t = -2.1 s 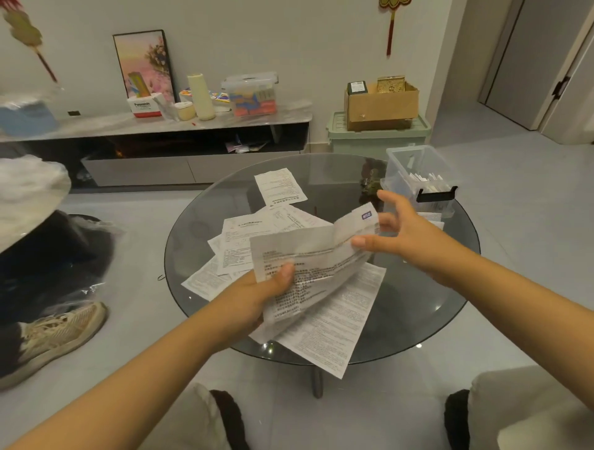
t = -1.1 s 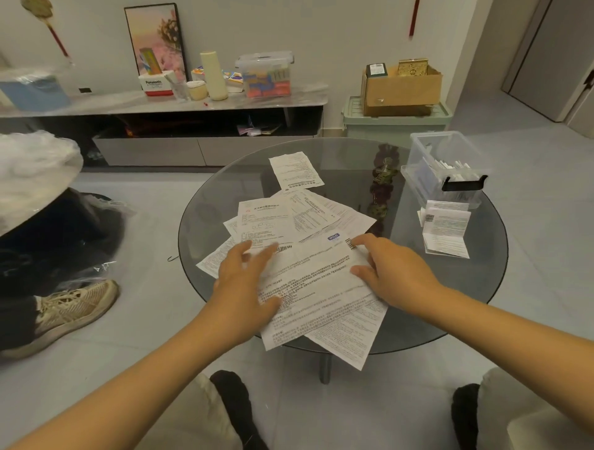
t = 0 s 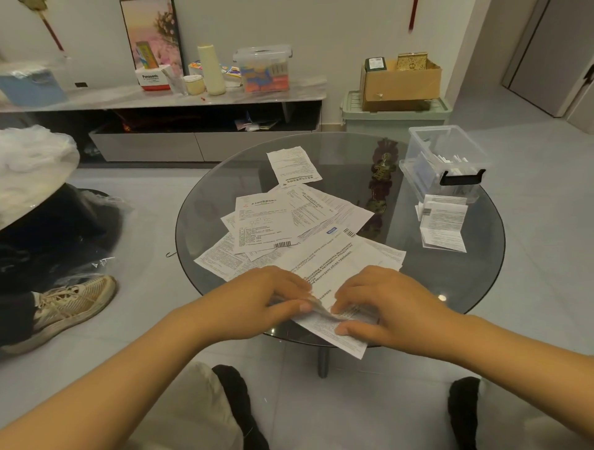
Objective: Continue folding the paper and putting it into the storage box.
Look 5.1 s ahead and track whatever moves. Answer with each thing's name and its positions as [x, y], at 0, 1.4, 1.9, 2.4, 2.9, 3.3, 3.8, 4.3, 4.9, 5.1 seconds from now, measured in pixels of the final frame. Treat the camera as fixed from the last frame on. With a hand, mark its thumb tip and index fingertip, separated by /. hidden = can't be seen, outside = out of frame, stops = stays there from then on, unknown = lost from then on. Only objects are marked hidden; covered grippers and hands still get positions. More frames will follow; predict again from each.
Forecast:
printed leaflet with blue logo: [325, 274] [357, 273] [344, 269] [358, 275] [349, 270] [352, 275] [357, 284] [360, 273] [363, 267] [361, 268]
left hand: [312, 305]/[326, 307] [358, 301]/[355, 277] [358, 303]/[360, 302] [336, 281]/[346, 277] [339, 284]/[335, 228] [337, 290]/[345, 265] [347, 311]/[354, 275] [360, 280]/[360, 279] [362, 268]/[349, 232] [360, 268]/[359, 238]
right hand: [335, 327]/[330, 311] [387, 288]/[373, 278] [379, 299]/[365, 280] [371, 278]/[372, 278] [346, 283]/[363, 231] [367, 274]/[353, 257] [355, 312]/[353, 282] [370, 278]/[367, 282] [369, 271]/[372, 231] [373, 274]/[365, 260]

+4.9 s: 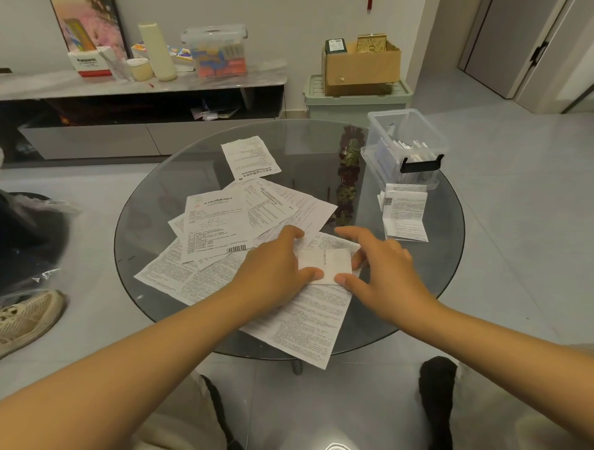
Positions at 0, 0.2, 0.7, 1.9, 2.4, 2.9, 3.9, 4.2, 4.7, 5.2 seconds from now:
printed leaflet with blue logo: [325, 266] [323, 267] [335, 262] [411, 202] [402, 195] [397, 209] [399, 208] [400, 207] [399, 207] [403, 213]
bunch of folded leaflets: [405, 212] [405, 212] [405, 212] [420, 221] [402, 207] [398, 212] [399, 211] [400, 210] [399, 210] [403, 218]
left hand: [324, 267]/[308, 229] [322, 268]/[319, 235] [336, 257]/[331, 260] [401, 205]/[393, 213] [387, 205]/[388, 184] [403, 225]/[398, 196] [391, 211]/[397, 210] [388, 209]/[395, 212] [393, 209]/[391, 201] [398, 218]/[397, 204]
right hand: [331, 270]/[332, 227] [335, 273]/[327, 258] [341, 265]/[338, 268] [442, 212]/[447, 216] [428, 181]/[411, 182] [408, 220]/[398, 204] [407, 209]/[391, 202] [404, 209]/[393, 204] [400, 216]/[400, 210] [415, 219]/[409, 200]

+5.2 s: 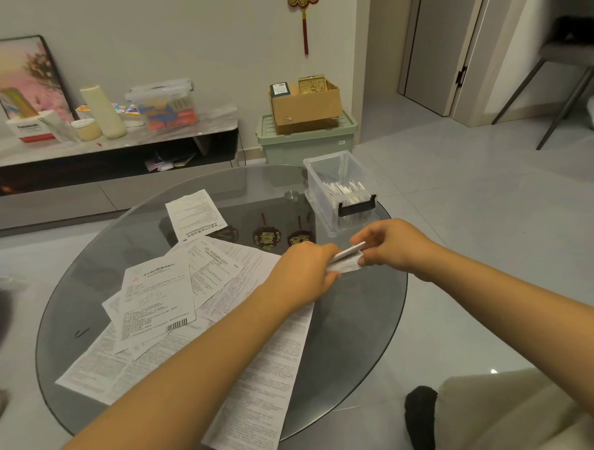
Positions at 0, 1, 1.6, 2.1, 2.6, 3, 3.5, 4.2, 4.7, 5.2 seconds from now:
printed leaflet with blue logo: [346, 257] [346, 248] [337, 225] [348, 158] [367, 163] [358, 174] [359, 189] hidden hidden hidden
bunch of folded leaflets: [347, 262] [346, 251] [337, 230] [346, 160] [365, 166] [357, 176] [358, 192] hidden hidden hidden
leaflet with barcode and red mark: [156, 299] [156, 299] [156, 299] [156, 299] [156, 299] [156, 299] [156, 299] [156, 299] [156, 299] [179, 289]
left hand: [342, 263]/[340, 247] [337, 252]/[333, 246] [327, 221]/[327, 220] [333, 164]/[331, 151] [358, 184]/[366, 191] [353, 184]/[349, 198] [360, 187]/[366, 180] [360, 180]/[361, 170] [282, 261]/[281, 239] [229, 306]/[219, 272]
right hand: [358, 262]/[350, 243] [347, 247]/[340, 243] [341, 218]/[338, 221] [360, 158]/[359, 164] [378, 169]/[377, 172] [370, 173]/[365, 175] [370, 186]/[364, 191] [378, 179]/[371, 172] [297, 250]/[285, 241] [284, 290]/[273, 275]

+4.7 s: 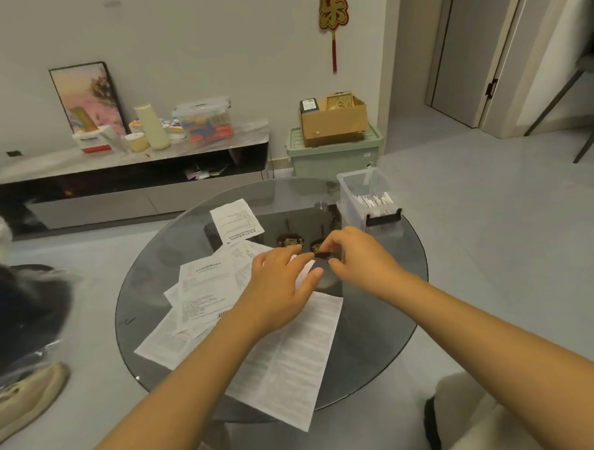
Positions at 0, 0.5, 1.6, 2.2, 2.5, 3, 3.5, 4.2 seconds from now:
leaflet with barcode and red mark: [210, 289] [218, 288] [301, 295] [286, 285] [291, 288] [309, 298] [298, 297] [311, 303]
left hand: [318, 265]/[316, 246] [269, 302]/[260, 272] [289, 297]/[291, 306] [277, 305]/[248, 260] [278, 317]/[250, 258] [291, 311]/[294, 305] [283, 304]/[277, 276] [313, 326]/[303, 302]
right hand: [329, 256]/[318, 248] [316, 290]/[306, 277] [293, 314]/[289, 301] [297, 301]/[310, 294] [297, 306]/[296, 272] [310, 298]/[302, 305] [298, 300]/[320, 298] [308, 302]/[322, 314]

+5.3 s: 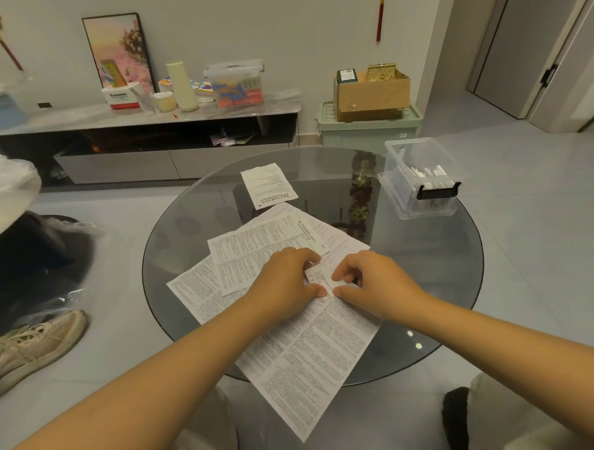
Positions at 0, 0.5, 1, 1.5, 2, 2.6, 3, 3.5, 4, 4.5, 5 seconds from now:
leaflet with barcode and red mark: [322, 278] [342, 243] [404, 175] [457, 154] [446, 166] hidden hidden hidden hidden hidden hidden
small white leaflet: [268, 186] [268, 186] [268, 186] [268, 186] [268, 186] [268, 186] [268, 186] [268, 186] [269, 184] [308, 190] [353, 253]
left hand: [328, 286]/[320, 250] [341, 235]/[342, 234] [399, 166]/[404, 163] [441, 166]/[446, 177] [444, 166]/[441, 180] [449, 176]/[452, 173] [423, 171]/[424, 155] [296, 201]/[283, 182] [266, 198]/[263, 192] [303, 197]/[303, 200] [358, 230]/[360, 261]
right hand: [330, 287]/[329, 274] [349, 239]/[351, 241] [415, 172]/[413, 173] [476, 147]/[471, 148] [461, 161]/[458, 168] [480, 165]/[465, 165] [450, 160]/[437, 157] [348, 204]/[334, 201] [324, 214]/[315, 210] [328, 213]/[319, 169] [366, 264]/[351, 262]

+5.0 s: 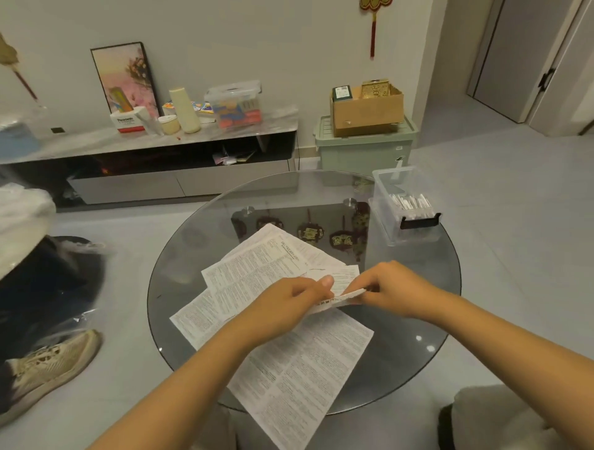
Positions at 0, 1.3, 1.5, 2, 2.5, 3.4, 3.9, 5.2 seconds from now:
small white leaflet: [334, 288] [341, 293] [340, 284] [334, 279] [347, 292] [345, 289] [346, 280] [356, 248]
left hand: [333, 274]/[339, 297] [339, 307]/[339, 282] [329, 292]/[336, 289] [328, 282]/[319, 254] [329, 281]/[334, 279] [355, 314]/[351, 284] [347, 286]/[339, 295] [357, 227]/[360, 234]
right hand: [347, 297]/[334, 295] [350, 305]/[336, 281] [340, 311]/[337, 285] [343, 280]/[343, 259] [352, 298]/[354, 284] [356, 301]/[356, 301] [352, 277]/[354, 280] [350, 241]/[359, 244]

